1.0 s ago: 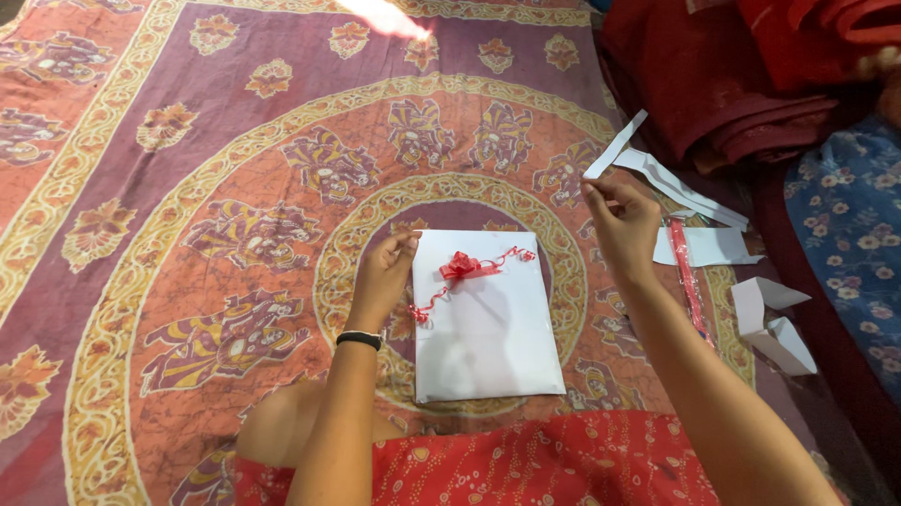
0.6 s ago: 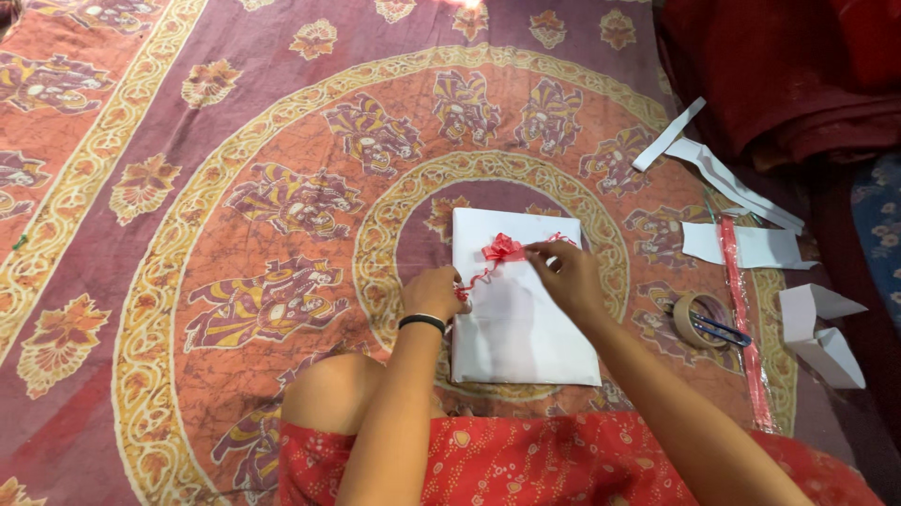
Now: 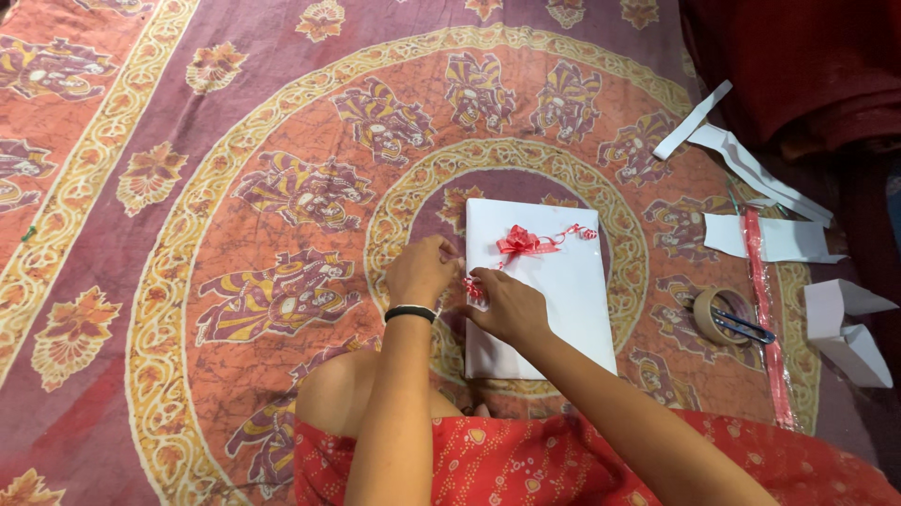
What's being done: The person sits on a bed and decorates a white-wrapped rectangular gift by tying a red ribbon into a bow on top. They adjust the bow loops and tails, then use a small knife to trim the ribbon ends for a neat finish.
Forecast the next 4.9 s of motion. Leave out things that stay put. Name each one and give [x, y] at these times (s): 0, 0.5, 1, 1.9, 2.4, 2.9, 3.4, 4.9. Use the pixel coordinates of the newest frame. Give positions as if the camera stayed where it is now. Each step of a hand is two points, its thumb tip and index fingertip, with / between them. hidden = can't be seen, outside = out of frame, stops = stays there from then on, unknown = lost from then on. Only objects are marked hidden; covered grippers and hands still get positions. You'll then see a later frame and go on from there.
white-wrapped gift with red ribbon bow: [538, 287] [538, 287] [538, 287] [543, 238] [548, 225] [539, 231] [535, 225] [544, 270]
left hand: [461, 266]/[451, 256] [467, 286]/[463, 256] [455, 289]/[457, 274] [489, 293]/[467, 246] [483, 290]/[467, 238] [478, 295]/[460, 248] [476, 294]/[459, 247] [544, 275]/[525, 219]
right hand: [462, 308]/[477, 277] [495, 286]/[505, 283] [594, 278]/[599, 265] [600, 290]/[593, 277] [597, 288]/[605, 273] [594, 295]/[598, 278] [593, 288]/[596, 270] [577, 278]/[614, 227]

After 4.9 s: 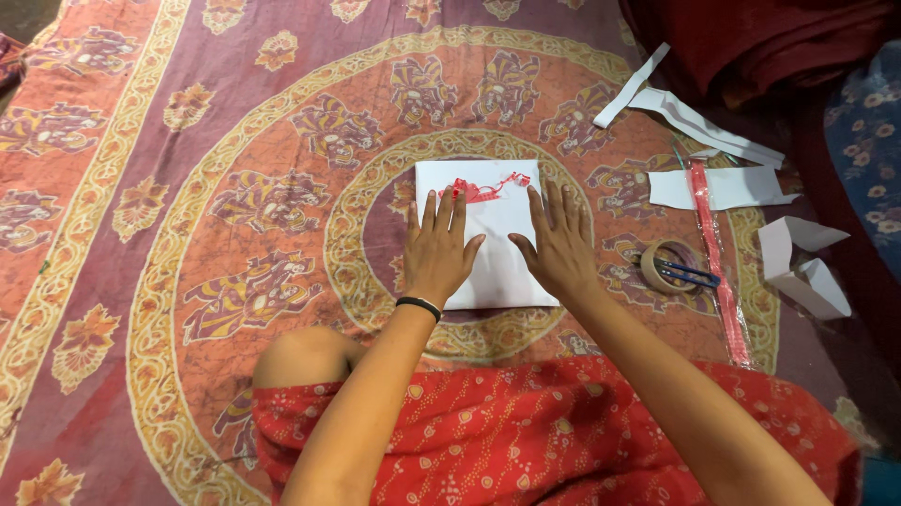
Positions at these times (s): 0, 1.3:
right hand: [510, 236]/[535, 187] [531, 235]/[573, 180]

